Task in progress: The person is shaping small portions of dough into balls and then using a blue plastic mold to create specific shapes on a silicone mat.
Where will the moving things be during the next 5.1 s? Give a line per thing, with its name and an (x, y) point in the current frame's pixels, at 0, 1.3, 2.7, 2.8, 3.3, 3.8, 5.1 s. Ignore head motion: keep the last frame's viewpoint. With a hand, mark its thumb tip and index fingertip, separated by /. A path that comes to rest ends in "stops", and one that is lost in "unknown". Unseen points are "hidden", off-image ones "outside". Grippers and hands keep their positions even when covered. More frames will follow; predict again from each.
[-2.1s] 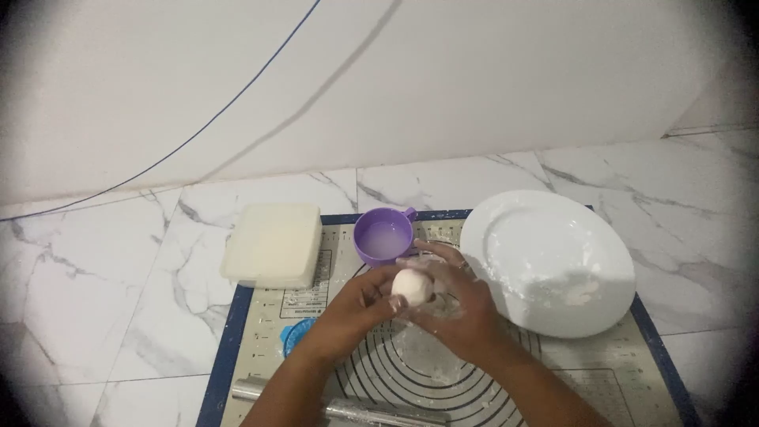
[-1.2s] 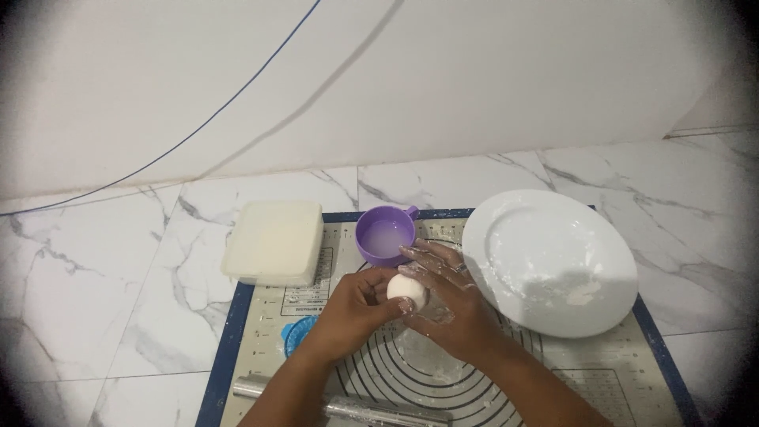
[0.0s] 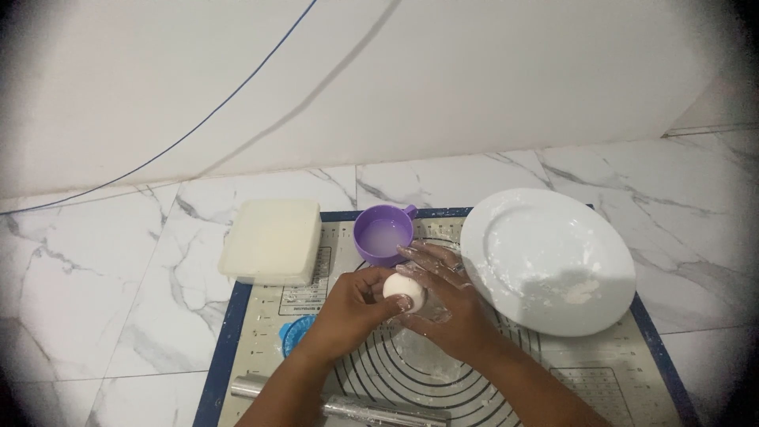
small white dough ball: (403, 292) (409, 292) (415, 297) (415, 296) (411, 294) (417, 289) (405, 222)
left hand: (405, 306)/(411, 285) (404, 306)/(411, 279) (407, 313)/(412, 291) (408, 312)/(413, 291) (407, 313)/(415, 285) (407, 311)/(412, 275) (316, 246)/(335, 238)
right hand: (397, 317)/(396, 272) (396, 319)/(406, 272) (416, 328)/(407, 278) (408, 329)/(408, 278) (413, 325)/(401, 272) (406, 318)/(416, 247) (430, 209)/(425, 224)

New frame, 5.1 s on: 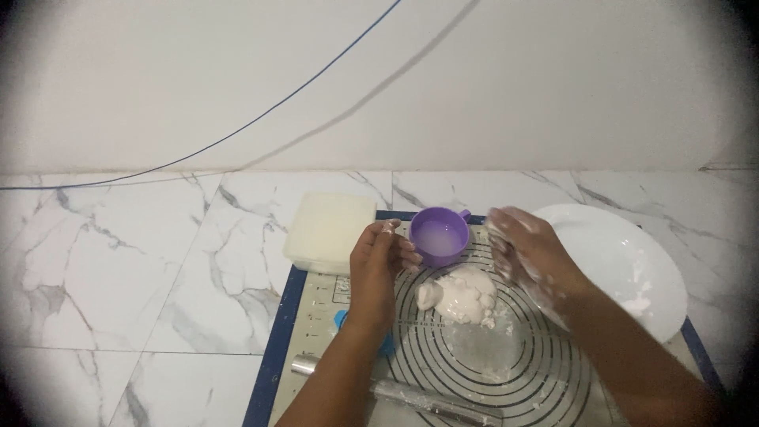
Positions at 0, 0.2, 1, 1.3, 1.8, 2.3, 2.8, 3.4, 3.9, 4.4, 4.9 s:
small white dough ball: (461, 220) (459, 212) (452, 208) (457, 216) (505, 257) (511, 282) (493, 276) (506, 282) (501, 277) (502, 284) (508, 282)
left hand: (388, 227)/(402, 224) (385, 227)/(400, 224) (390, 222)/(405, 221) (393, 223)/(407, 221) (394, 222)/(408, 220) (398, 227)/(409, 226) (397, 233)/(410, 226) (399, 233)/(412, 227) (403, 228)/(414, 229) stops
right hand: (497, 207)/(485, 223) (462, 200)/(455, 200) (457, 215)/(453, 196) (459, 221)/(456, 205) (528, 221)/(493, 230) (513, 238)/(511, 275) (500, 251)/(473, 244) (503, 249)/(501, 264) (500, 252)/(487, 258) (504, 243)/(493, 270) (498, 246)/(508, 270)

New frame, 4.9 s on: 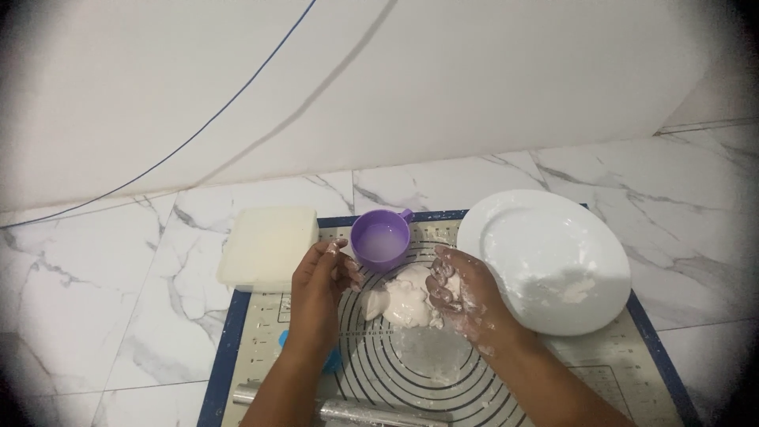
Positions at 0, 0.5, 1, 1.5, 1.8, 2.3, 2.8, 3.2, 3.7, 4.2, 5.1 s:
small white dough ball: (452, 285) (455, 268) (458, 288) (444, 271) (463, 289) (439, 275) (457, 287) (455, 274) (439, 273) (449, 292) (442, 277)
right hand: (439, 247)/(450, 272) (462, 229)/(447, 245) (450, 246)/(461, 282) (447, 241)/(428, 254) (487, 226)/(469, 276) (436, 242)/(424, 240) (454, 236)/(459, 276) (462, 229)/(443, 256) (442, 249)/(428, 245) (445, 246)/(446, 284) (453, 249)/(443, 254)

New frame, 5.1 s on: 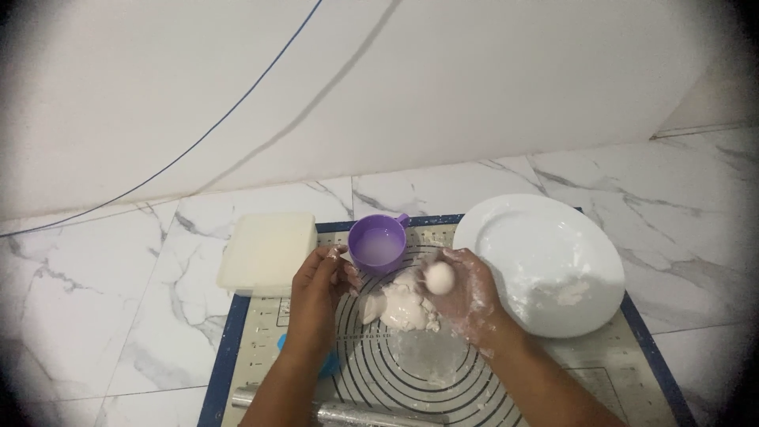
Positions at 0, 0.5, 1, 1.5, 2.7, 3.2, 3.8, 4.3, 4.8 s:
small white dough ball: (439, 279) (454, 297) (446, 284) (428, 284) (442, 282) (449, 294) (456, 291) (443, 288) (420, 282)
right hand: (449, 251)/(439, 256) (456, 240)/(464, 286) (447, 247)/(437, 275) (431, 262)/(421, 256) (443, 257)/(432, 265) (452, 245)/(450, 283) (462, 237)/(463, 281) (450, 240)/(438, 271) (424, 267)/(418, 261)

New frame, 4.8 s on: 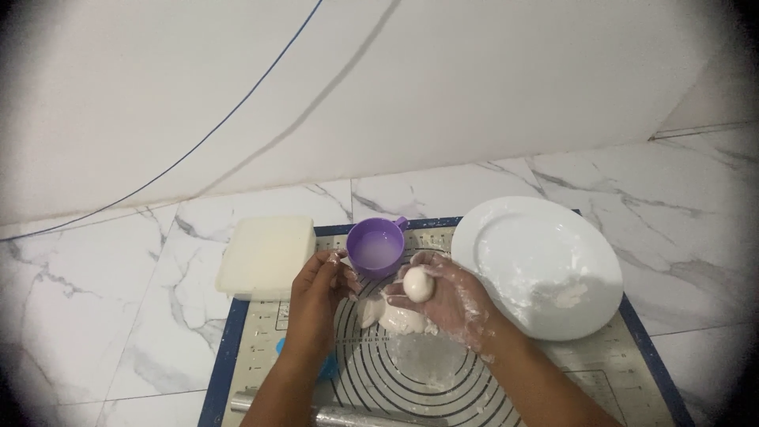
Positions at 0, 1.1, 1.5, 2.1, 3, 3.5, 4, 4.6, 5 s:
small white dough ball: (419, 283) (423, 275) (450, 290) (447, 290) (446, 283) (453, 291) (450, 295) (389, 296) (340, 290)
left hand: (333, 261)/(346, 255) (330, 259)/(345, 254) (333, 261)/(347, 252) (333, 260)/(348, 254) (336, 260)/(350, 256) (336, 261)/(350, 256) (335, 259)/(352, 255) (409, 309)/(398, 264) (344, 281)/(349, 270)
right hand: (423, 268)/(417, 262) (428, 256)/(416, 249) (444, 252)/(446, 280) (448, 247)/(441, 278) (459, 244)/(440, 270) (455, 247)/(452, 272) (454, 240)/(450, 276) (462, 245)/(398, 247) (454, 249)/(438, 244)

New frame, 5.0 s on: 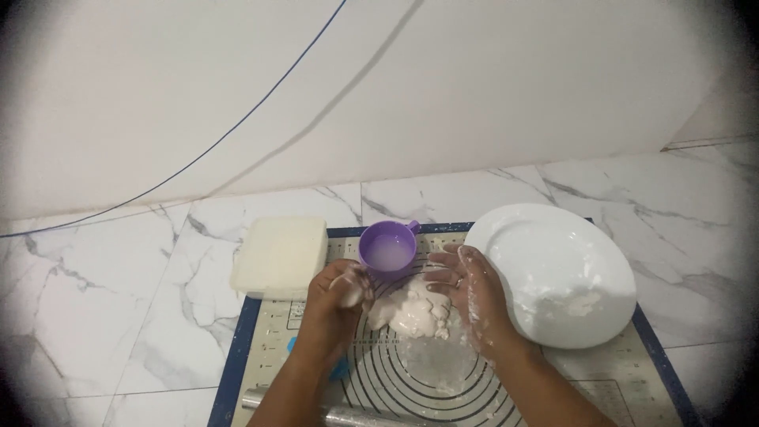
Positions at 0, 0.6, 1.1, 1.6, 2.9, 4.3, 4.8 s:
small white dough ball: (350, 291) (341, 295) (350, 306) (373, 282) (401, 299) (408, 284) (407, 285)
left hand: (354, 283)/(359, 272) (338, 266)/(346, 270) (336, 255)/(344, 298) (357, 262)/(379, 261) (401, 311)/(392, 268) (400, 302)/(390, 263) (399, 303)/(391, 270)
right hand: (464, 254)/(448, 248) (457, 256)/(438, 258) (462, 256)/(447, 258) (435, 283)/(430, 255) (397, 320)/(398, 276) (417, 294)/(415, 273) (414, 294)/(413, 278)

